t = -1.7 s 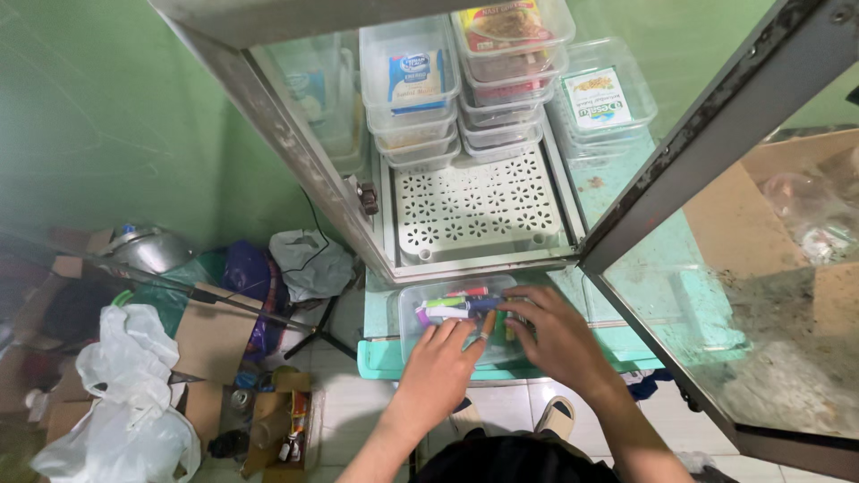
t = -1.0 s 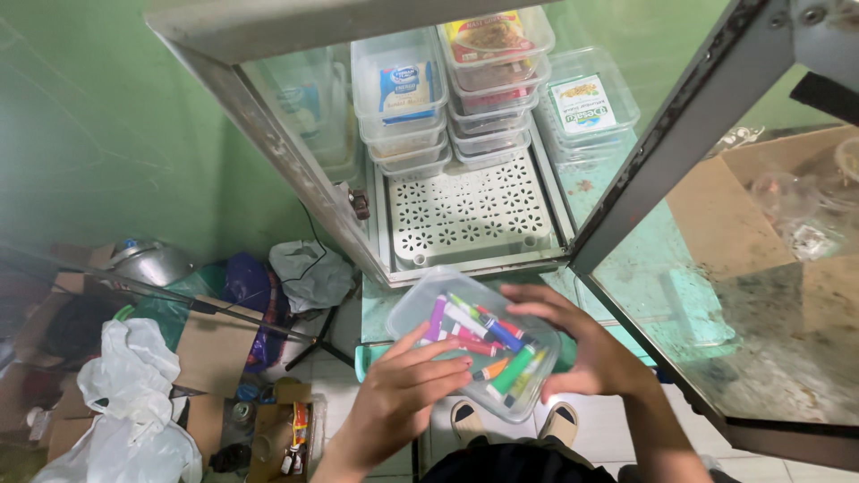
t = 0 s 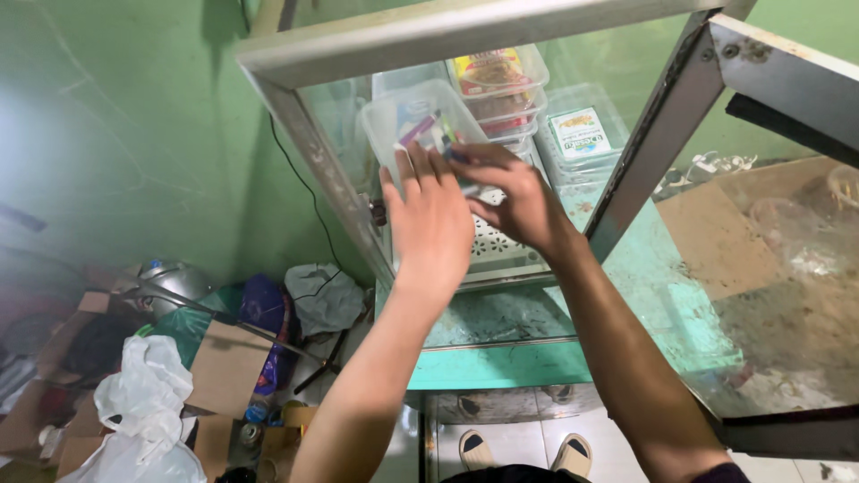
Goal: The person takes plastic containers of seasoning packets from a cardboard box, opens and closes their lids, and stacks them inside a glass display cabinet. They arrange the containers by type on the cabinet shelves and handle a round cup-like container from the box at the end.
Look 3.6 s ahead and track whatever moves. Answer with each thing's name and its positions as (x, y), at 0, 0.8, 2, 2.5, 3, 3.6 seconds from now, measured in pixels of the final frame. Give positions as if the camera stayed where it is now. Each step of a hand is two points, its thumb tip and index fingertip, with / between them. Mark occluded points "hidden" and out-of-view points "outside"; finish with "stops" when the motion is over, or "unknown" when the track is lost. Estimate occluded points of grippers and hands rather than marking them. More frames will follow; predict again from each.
clear container of colorful items: (423, 130) (412, 92) (428, 96) stops
metal-framed glass cabinet door: (752, 255) (752, 255) (752, 255) (752, 255) (752, 255) (589, 259)
left hand: (453, 202)/(429, 151) (427, 107)/(409, 86) (523, 266)/(474, 198) (570, 327)/(506, 261) (813, 458)/(700, 373) outside
right hand: (464, 202)/(449, 160) (445, 123)/(434, 104) (529, 287)/(553, 243) (580, 339)/(604, 290) outside (719, 447)/(724, 441)

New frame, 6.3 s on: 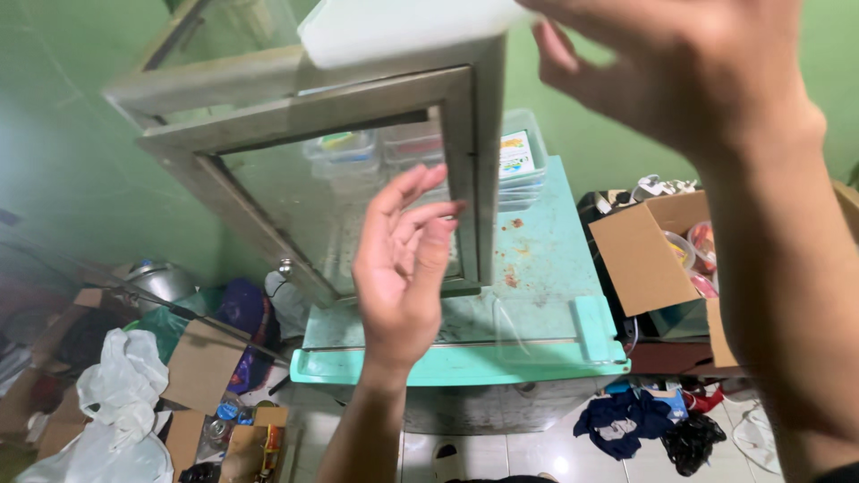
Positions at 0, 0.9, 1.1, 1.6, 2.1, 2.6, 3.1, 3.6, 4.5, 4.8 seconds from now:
stack of translucent lids: (403, 27) (608, 305) (577, 309) (523, 301) (515, 305) (565, 290) stops
clear container with Desaku packet: (517, 150) (517, 150) (517, 150) (517, 150) (517, 150) (517, 150) (517, 150) (517, 150) (540, 107) (613, 198)
clear rectangular lid: hidden hidden hidden hidden hidden (532, 331) (552, 323) (551, 349) (560, 341) (589, 281)
left hand: (437, 226)/(417, 168) (508, 332)/(501, 307) (496, 334)/(497, 323) (484, 352)/(460, 322) (505, 384)/(483, 333) (500, 371)/(471, 322) (526, 337)/(528, 311) (519, 359)/(516, 344) (523, 348)/(521, 334) (548, 283)/(549, 268)
right hand: (606, 46)/(575, 28) (585, 364)/(577, 341) (570, 366)/(572, 357) (557, 367)/(557, 361) (569, 345)/(588, 326) (597, 342)/(594, 322) (643, 395)/(618, 377) (552, 163)/(558, 159) (586, 139)/(585, 139) (663, 241)/(659, 233)

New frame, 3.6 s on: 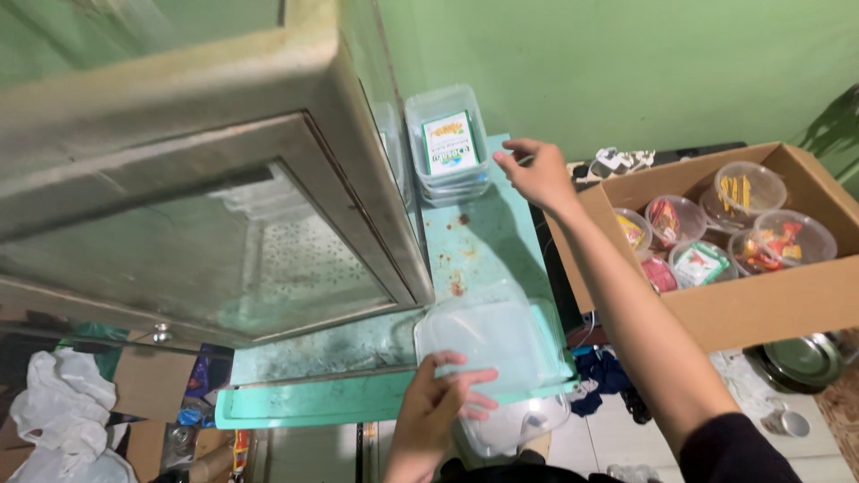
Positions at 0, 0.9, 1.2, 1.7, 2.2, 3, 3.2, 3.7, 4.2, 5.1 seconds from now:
clear container with Desaku packet: (447, 136) (474, 98) (553, 210) (536, 284) (528, 292) (546, 290) (545, 300) (576, 320) (580, 333) (565, 346)
clear rectangular lid: (497, 369) (502, 366) (529, 304) (532, 285) (525, 291) (545, 285) (544, 295) (577, 316) (579, 330) (562, 345)
left hand: (463, 383)/(461, 364) (463, 377)/(463, 358) (484, 310)/(487, 289) (488, 284)/(472, 256) (475, 288)/(479, 270) (523, 369)/(488, 296) (512, 371)/(490, 301) (526, 387)/(507, 308) (508, 376)/(511, 320) (494, 352)/(496, 304)
right hand: (496, 155)/(505, 148) (531, 130)/(531, 129) (611, 249)/(608, 238) (604, 332)/(602, 312) (619, 335)/(594, 316) (613, 332)/(602, 297) (627, 335)/(605, 294) (645, 308)/(625, 271) (708, 311)/(645, 275) (675, 324)/(615, 309)

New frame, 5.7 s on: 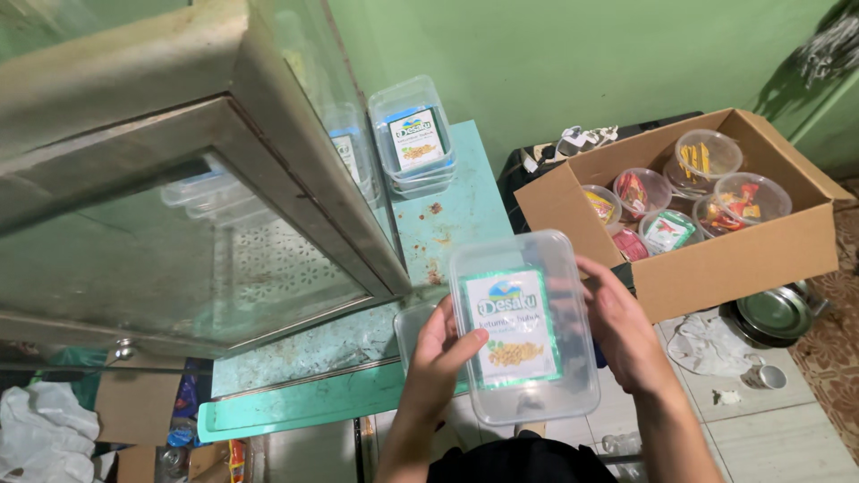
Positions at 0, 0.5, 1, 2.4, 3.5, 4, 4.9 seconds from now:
clear container with Desaku packet: (522, 327) (522, 329) (510, 308) (491, 328) (306, 380) (300, 375) (300, 375)
clear rectangular lid: (523, 327) (522, 329) (509, 308) (491, 329) (304, 381) stops
clear container with Desaku packet: (411, 130) (411, 130) (411, 130) (411, 130) (411, 130) (411, 130) (458, 166)
left hand: (483, 336)/(480, 290) (524, 387)/(462, 296) (511, 368)/(545, 318) (485, 383)/(509, 354) (307, 435)/(322, 387) (449, 353)/(446, 307) (469, 268)/(481, 220)
right hand: (604, 290)/(567, 262) (583, 245)/(540, 254) (595, 251)/(552, 239) (562, 339)/(554, 324) (420, 385)/(407, 365) (464, 178)/(460, 147) (505, 219)/(494, 202)

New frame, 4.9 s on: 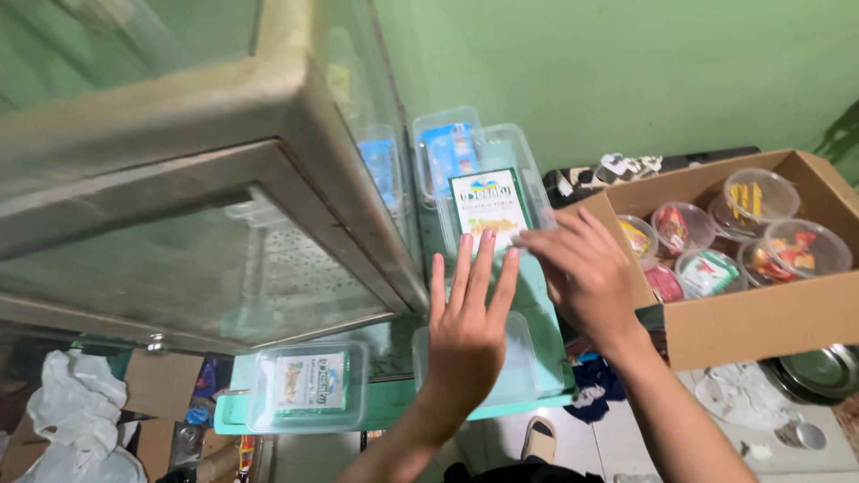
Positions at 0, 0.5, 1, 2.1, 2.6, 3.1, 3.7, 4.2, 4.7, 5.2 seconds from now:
clear container with Desaku packet: (491, 199) (564, 258) (519, 298) (543, 324) (568, 307) (563, 304) (565, 313) (611, 290) (642, 292) (643, 292)
clear rectangular lid: hidden hidden hidden (608, 288) (636, 234) (621, 290) (589, 304) (603, 263) (620, 269) (615, 273)
left hand: (493, 300)/(510, 253) (526, 328)/(547, 311) (489, 358)/(513, 346) (506, 388)/(521, 378) (528, 384)/(549, 365) (531, 383)/(537, 375) (523, 380)/(537, 372) (555, 377)/(570, 368) (544, 342)/(529, 287) (554, 351)/(538, 294)
right hand: (534, 251)/(524, 233) (608, 313)/(625, 283) (545, 320)/(546, 293) (651, 312)/(648, 290) (660, 339)/(688, 318) (545, 380)/(573, 356) (647, 399)/(672, 332) (661, 295)/(638, 230) (689, 298)/(661, 225) (671, 317)/(659, 230)

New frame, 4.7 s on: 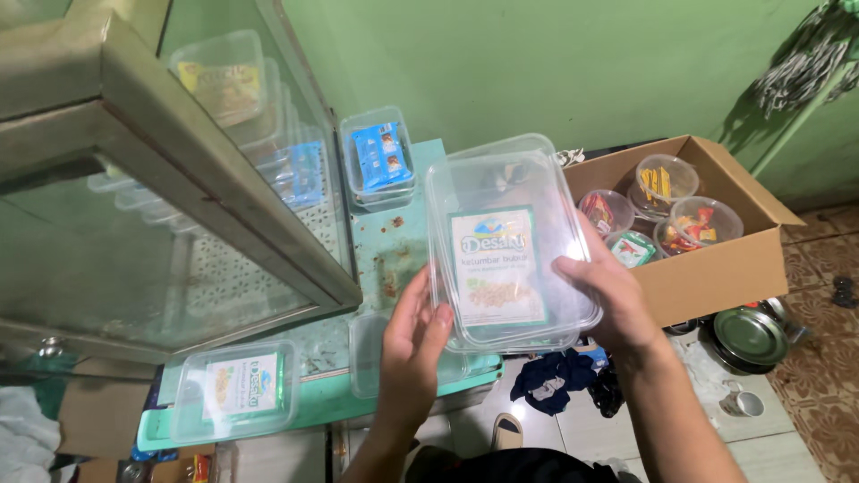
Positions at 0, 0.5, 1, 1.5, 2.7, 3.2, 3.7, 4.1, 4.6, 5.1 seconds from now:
clear container with Desaku packet: (506, 250) (506, 253) (506, 262) (507, 263) (504, 270) (508, 273) stops
clear rectangular lid: (513, 241) (510, 246) (511, 257) (512, 257) (511, 264) (520, 268) (524, 262) (519, 264) (519, 259) (517, 268)
left hand: (447, 313)/(436, 265) (455, 321)/(447, 272) (454, 334)/(448, 281) (456, 334)/(454, 276) (464, 356)/(423, 268) (463, 359)/(427, 271) (467, 354)/(433, 269) (463, 355)/(433, 272) (465, 350)/(432, 268) (469, 347)/(439, 266)
right hand: (568, 262)/(551, 202) (557, 281)/(551, 207) (559, 297)/(551, 216) (580, 275)/(542, 244) (575, 296)/(548, 224) (581, 325)/(568, 208) (603, 298)/(553, 207) (584, 314)/(552, 204) (599, 291)/(543, 208) (585, 322)/(547, 207)

